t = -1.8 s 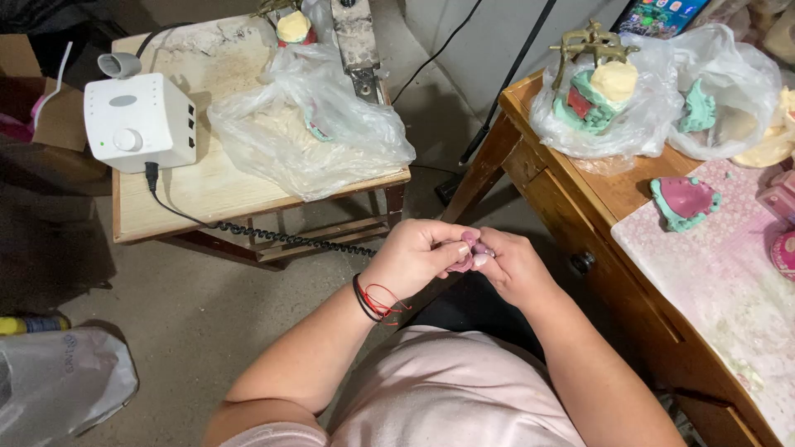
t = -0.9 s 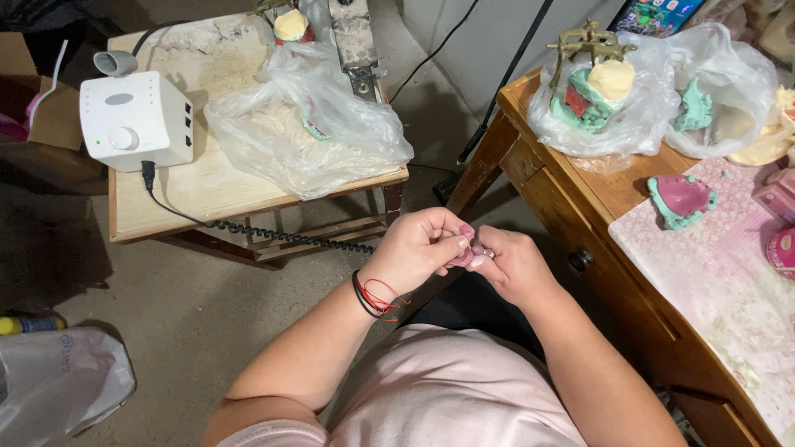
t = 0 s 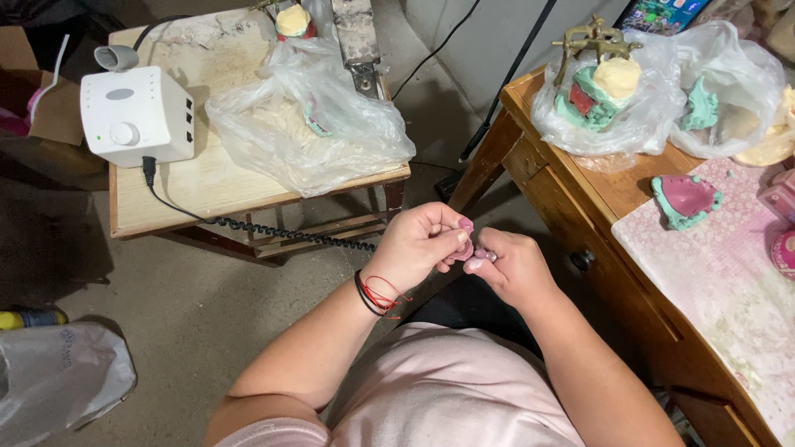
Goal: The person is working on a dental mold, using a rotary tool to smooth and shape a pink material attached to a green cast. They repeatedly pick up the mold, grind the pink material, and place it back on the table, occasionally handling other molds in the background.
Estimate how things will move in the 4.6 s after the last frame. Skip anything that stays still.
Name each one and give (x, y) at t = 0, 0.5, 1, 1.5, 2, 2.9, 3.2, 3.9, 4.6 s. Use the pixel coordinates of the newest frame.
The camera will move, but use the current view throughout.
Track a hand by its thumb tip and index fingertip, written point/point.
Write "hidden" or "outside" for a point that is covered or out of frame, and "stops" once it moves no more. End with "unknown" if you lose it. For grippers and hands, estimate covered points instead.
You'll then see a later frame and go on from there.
rotary grinding handpiece: (488, 256) (486, 256) (484, 256) (486, 255) (507, 253) (491, 253) (490, 253) (485, 258) (477, 261)
right hand: (460, 262)/(486, 259) (459, 264)/(485, 261) (457, 263)/(482, 260) (461, 258)/(484, 262) (476, 243)/(481, 266) (461, 249)/(472, 258) (459, 250)/(470, 254) (455, 255)/(469, 255) (450, 265)/(470, 265)

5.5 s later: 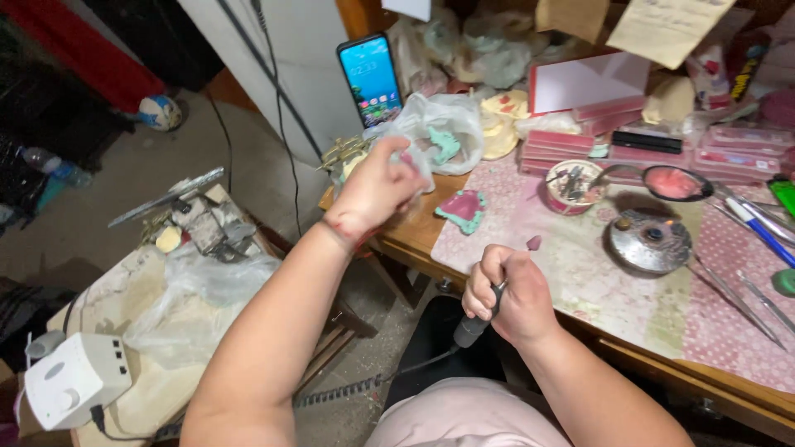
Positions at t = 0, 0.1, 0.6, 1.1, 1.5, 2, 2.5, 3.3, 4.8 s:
rotary grinding handpiece: (486, 308) (495, 303) (508, 281) (503, 282) (504, 283) (503, 284) (508, 288) (311, 261) (267, 263)
small pink dental plate: (407, 160) (410, 158) (423, 145) (434, 134) (442, 126) (440, 124) hidden hidden (396, 131)
jagged green dental cast: (442, 145) (442, 145) (459, 134) (446, 131) (449, 129) (446, 129) (407, 135) stops
left hand: (427, 190)/(412, 154) (433, 160)/(425, 126) (455, 156)/(456, 122) (444, 150)/(444, 139) (443, 152)/(444, 140) (437, 142)/(437, 143) (468, 158)/(479, 159) (206, 185)/(221, 181) (186, 236)/(175, 225)
right hand: (525, 247)/(498, 286) (542, 242)/(506, 280) (550, 235)/(512, 265) (549, 240)/(509, 269) (549, 240)/(509, 269) (550, 242)/(510, 270) (567, 247)/(527, 261) (279, 255)/(281, 256) (237, 280)/(230, 266)

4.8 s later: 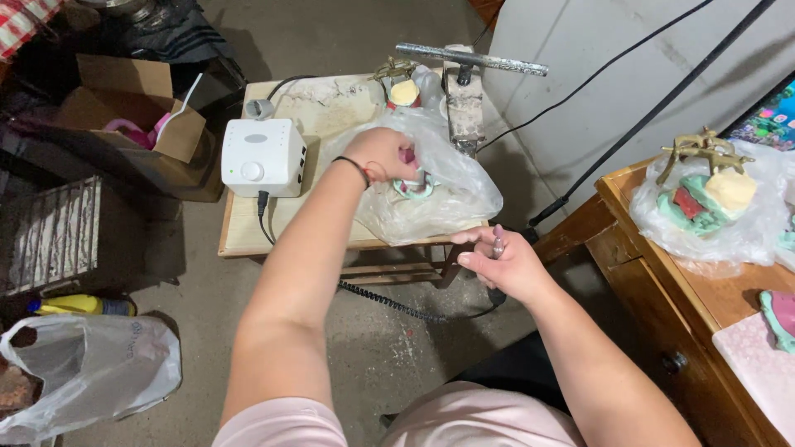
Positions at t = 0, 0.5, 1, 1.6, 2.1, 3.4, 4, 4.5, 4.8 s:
rotary grinding handpiece: (497, 261) (482, 278) (504, 295) (523, 303) (501, 307) (531, 286) (545, 294) stops
broad pink palate plate: (407, 155) (444, 252) (481, 284) (455, 277) hidden (480, 259) (515, 280) stops
green full-palate dental cast: hidden (447, 253) (496, 288) (513, 291) (473, 292) (396, 178) stops
left hand: (419, 183)/(408, 164) (444, 271)/(459, 229) (497, 305)/(507, 264) (466, 295)/(479, 260) (469, 278)/(472, 262) (485, 253)/(477, 245) (516, 275)/(502, 272) (519, 270)/(504, 270) (519, 269)/(504, 269)
right hand: (460, 260)/(456, 240) (457, 263)/(461, 278) (494, 292)/(473, 270) (530, 296)/(487, 285) (500, 302)/(476, 304) (519, 279)/(509, 292) (524, 285)/(544, 307) (521, 276)/(536, 310) (520, 278)/(525, 306)

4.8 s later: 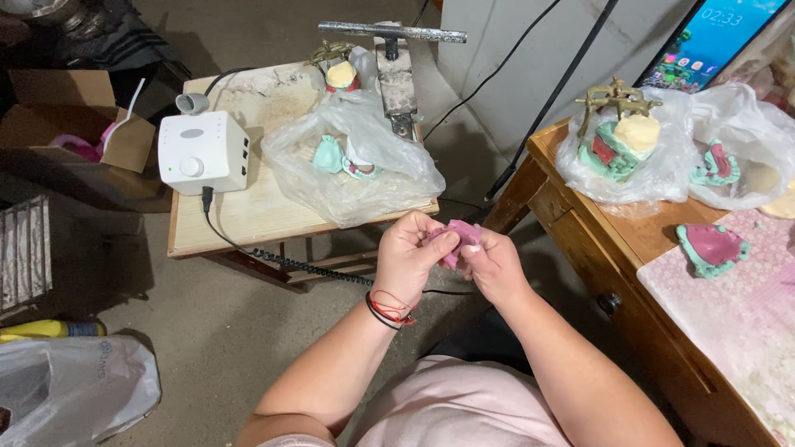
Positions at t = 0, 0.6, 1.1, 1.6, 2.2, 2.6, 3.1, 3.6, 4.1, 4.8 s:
left hand: (457, 232)/(443, 234) (460, 239)/(455, 217) (461, 247)/(464, 232) (461, 239)/(464, 225) (454, 230)/(455, 218) (460, 233)/(463, 218) (455, 242)/(460, 228) (452, 237)/(459, 220) stops
right hand: (456, 239)/(466, 267) (467, 248)/(474, 266) (455, 245)/(472, 260) (464, 243)/(466, 270) (456, 241)/(459, 276) (458, 249)/(459, 280) (446, 260)/(466, 261) (461, 257)/(473, 263) (448, 260)/(472, 270) (451, 257)/(478, 263)

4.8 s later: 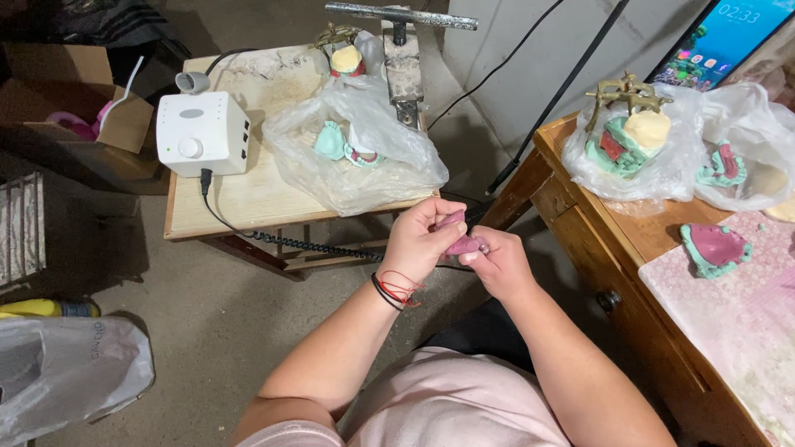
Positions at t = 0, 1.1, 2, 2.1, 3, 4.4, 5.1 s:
broad pink palate plate: (458, 235) (457, 235) (470, 248) (470, 250) (474, 264) (468, 233) (468, 233)
left hand: (463, 225)/(464, 209) (455, 228)/(461, 212) (470, 247)/(470, 237) (468, 248)/(470, 239) (471, 264)/(474, 254) (471, 232)/(467, 228) (473, 233)/(469, 230)
right hand: (454, 250)/(480, 257) (451, 249)/(474, 258) (463, 269)/(466, 266) (456, 271)/(463, 268) (451, 300)/(486, 269) (453, 254)/(477, 259) (453, 254)/(479, 264)

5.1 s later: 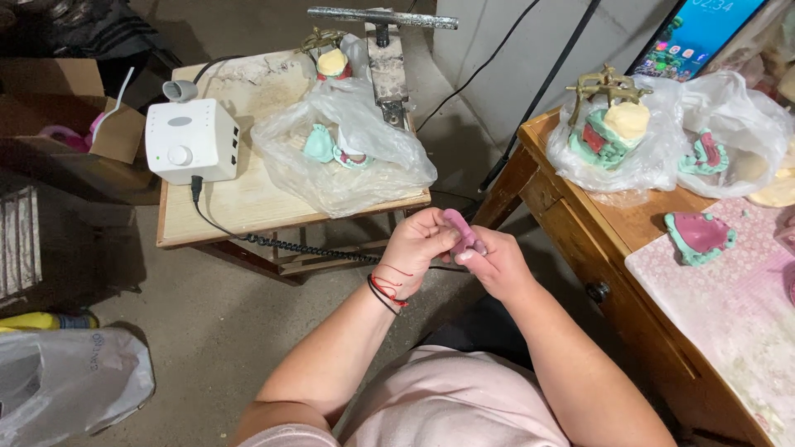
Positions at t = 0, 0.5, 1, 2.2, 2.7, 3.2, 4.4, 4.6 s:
left hand: (463, 230)/(459, 228) (462, 229)/(462, 222) (449, 223)/(451, 223) (454, 233)/(457, 234) (453, 231)/(458, 229) (463, 236)/(464, 229) (447, 236)/(439, 234) (449, 237)/(440, 233)
right hand: (443, 252)/(470, 261) (454, 248)/(471, 262) (451, 243)/(477, 262) (447, 252)/(480, 260) (448, 252)/(479, 258) (446, 259)/(475, 261) (453, 255)/(487, 258) (452, 254)/(485, 258)

